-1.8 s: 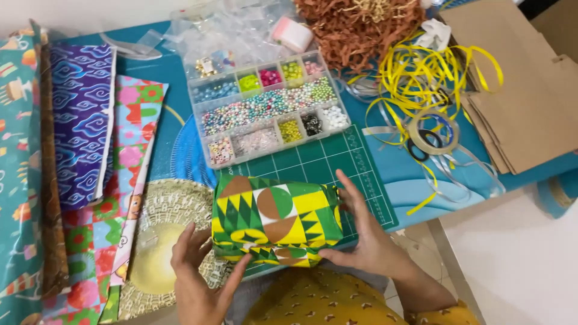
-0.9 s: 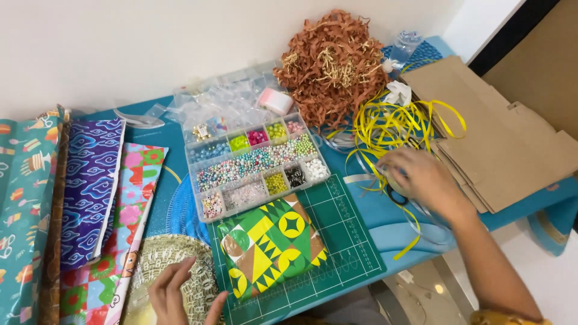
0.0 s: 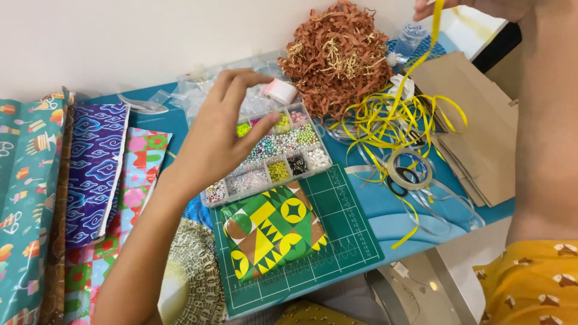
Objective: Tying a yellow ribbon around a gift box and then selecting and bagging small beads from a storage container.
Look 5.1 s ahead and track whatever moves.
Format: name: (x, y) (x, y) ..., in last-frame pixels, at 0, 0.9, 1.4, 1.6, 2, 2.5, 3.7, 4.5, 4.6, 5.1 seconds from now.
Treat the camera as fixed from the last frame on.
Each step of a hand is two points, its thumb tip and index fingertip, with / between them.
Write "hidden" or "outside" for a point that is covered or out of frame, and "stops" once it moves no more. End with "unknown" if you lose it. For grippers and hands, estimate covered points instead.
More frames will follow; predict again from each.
green and yellow wrapped gift box: (273, 230) (273, 230) (273, 230) (273, 230) (273, 230) (273, 230) (273, 230) (282, 230) (281, 232) (286, 227)
length of yellow ribbon: (432, 43) (200, 59) (320, 130) (313, 138) (318, 187) (258, 228) (277, 228) (284, 230) (283, 233) (222, 247)
left hand: (276, 114)/(269, 79) (17, 95)/(14, 101) (295, 135)/(309, 150) (288, 139)/(288, 153) (204, 229)/(209, 244) (230, 242)/(236, 256) (228, 244)/(234, 258) (240, 247)/(232, 233) (240, 246)/(233, 230) (238, 254)/(231, 220)

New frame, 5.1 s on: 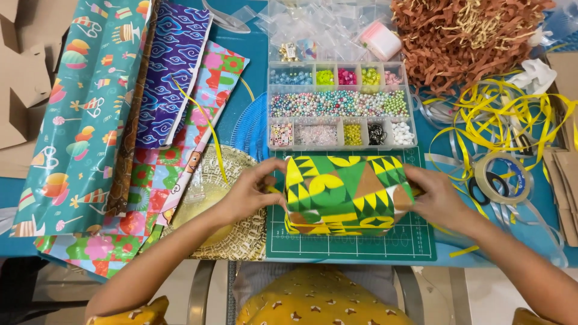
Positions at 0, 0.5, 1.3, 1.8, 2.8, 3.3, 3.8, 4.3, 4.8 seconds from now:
green and yellow wrapped gift box: (346, 193) (343, 197) (344, 205) stops
length of yellow ribbon: (274, 190) (261, 184) (420, 196) (413, 127) (394, 158) (396, 166) (382, 184) (384, 197) (369, 204)
left hand: (291, 204)/(292, 167) (301, 206)/(298, 212) (262, 173)/(264, 179) (364, 147)/(379, 136) (393, 157)/(394, 145) (402, 160)/(409, 123) (383, 174)/(387, 172) (383, 190)/(386, 184) (373, 202)/(374, 203)
right hand: (389, 203)/(387, 169) (393, 198)/(380, 204) (456, 193)/(456, 207) (485, 144)/(431, 116) (409, 131)/(443, 93) (373, 179)/(407, 156) (431, 151)/(438, 143) (399, 188)/(401, 174) (419, 120)/(431, 115)

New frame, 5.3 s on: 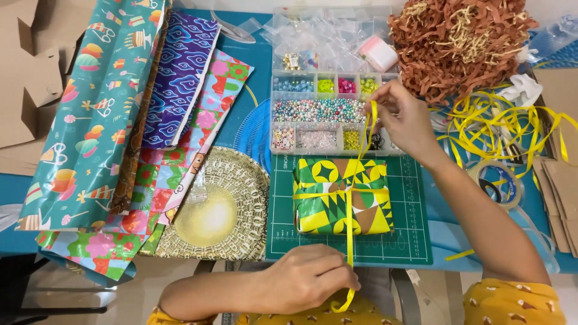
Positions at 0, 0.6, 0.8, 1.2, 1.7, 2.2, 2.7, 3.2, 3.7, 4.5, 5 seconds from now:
green and yellow wrapped gift box: (342, 196) (346, 197) (337, 209) (336, 208) (336, 208) (336, 208) (336, 208) (336, 208) (336, 208) (339, 212) (337, 200)
length of yellow ribbon: (350, 190) (352, 198) (335, 213) (337, 211) (336, 210) (334, 207) (336, 208) (337, 209) (338, 208) (340, 210) (345, 222)
left hand: (351, 276)/(354, 281) (323, 259)/(337, 256) (294, 240)/(303, 239) (290, 241)/(328, 213) (292, 240)/(327, 213) (296, 268)/(314, 218) (319, 224)/(316, 231) (298, 233)/(302, 240) (297, 231)/(296, 248) (303, 221)/(303, 226) (289, 213)/(295, 219)
right hand: (373, 105)/(373, 105) (360, 122)/(361, 120) (368, 153)/(371, 152) (370, 166)/(372, 161) (361, 195)/(366, 169) (342, 214)/(343, 207) (344, 212)/(344, 207) (366, 199)/(368, 195) (371, 188)/(373, 190) (373, 200)/(360, 182) (383, 205)/(373, 165)

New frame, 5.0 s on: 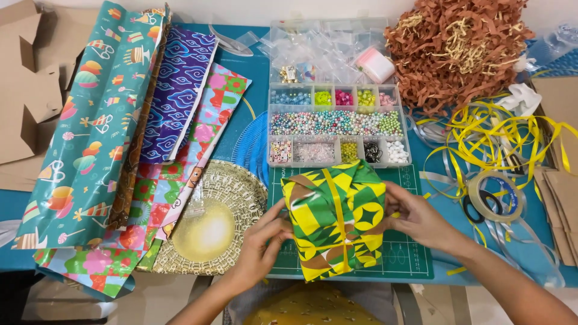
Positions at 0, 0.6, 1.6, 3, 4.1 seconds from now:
length of yellow ribbon: (343, 240) (340, 218) (335, 217) (337, 220) (340, 218)
left hand: (286, 232)/(292, 238) (300, 218)/(312, 219) (281, 207)/(286, 202) (327, 185)/(324, 213) (342, 214)/(348, 210)
right hand: (381, 221)/(371, 181) (383, 218)/(364, 214) (394, 220)/(396, 226) (341, 218)/(331, 207) (345, 239)/(342, 224)

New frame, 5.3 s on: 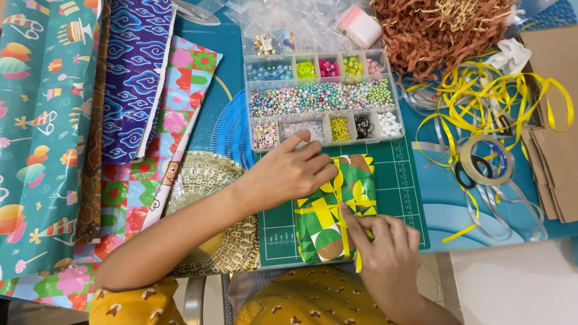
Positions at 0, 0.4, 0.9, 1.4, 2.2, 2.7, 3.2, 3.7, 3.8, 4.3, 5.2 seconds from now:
length of yellow ribbon: (340, 204) (340, 204) (340, 205) (340, 203) (341, 209) (346, 210) (351, 218) (353, 220) (352, 220) (351, 221) (347, 214)
left hand: (323, 163)/(323, 169) (341, 161)/(348, 158) (326, 180)/(320, 184) (315, 199)/(311, 190) (342, 203)/(337, 207) (351, 203)/(348, 206) (350, 211)/(344, 212) (349, 207)/(344, 214) (348, 207)/(343, 214) (350, 215)/(342, 211) (348, 218)/(347, 214)
right hand: (359, 226)/(343, 205) (360, 224)/(344, 203) (359, 222)/(343, 206) (356, 228)/(345, 207) (366, 223)/(345, 209) (370, 222)/(354, 209) (390, 240)/(368, 223) (368, 229)/(367, 213) (374, 226)/(368, 217) (362, 231)/(363, 226) (352, 198)/(353, 197)

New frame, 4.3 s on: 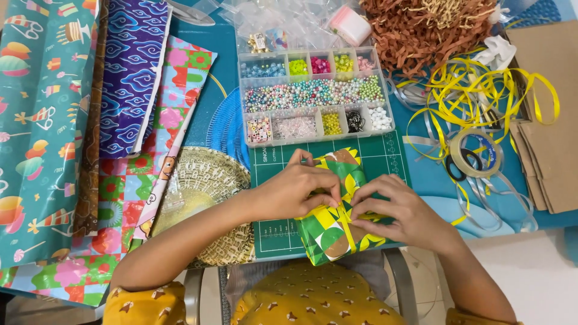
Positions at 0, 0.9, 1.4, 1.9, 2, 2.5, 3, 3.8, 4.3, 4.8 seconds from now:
length of yellow ribbon: (341, 212) (338, 206) (336, 202) (336, 201) (336, 201) (335, 198) (335, 196) (335, 198) (334, 202) (335, 203)
left hand: (341, 206)/(332, 203) (338, 209)/(337, 205) (333, 202)/(338, 202) (332, 201)/(339, 201) (331, 201)/(338, 202) (332, 201)/(327, 174) (333, 200)/(329, 173) (329, 191)/(331, 169) (335, 200)/(332, 172) (337, 205)/(332, 175)
right hand: (352, 222)/(353, 217) (343, 190)/(344, 190) (343, 191)/(340, 187) (341, 194)/(340, 186) (341, 194)/(340, 187) (337, 192)/(338, 185) (340, 192)/(343, 184) (348, 194)/(362, 196) (350, 217)/(354, 212) (345, 200)/(353, 194)

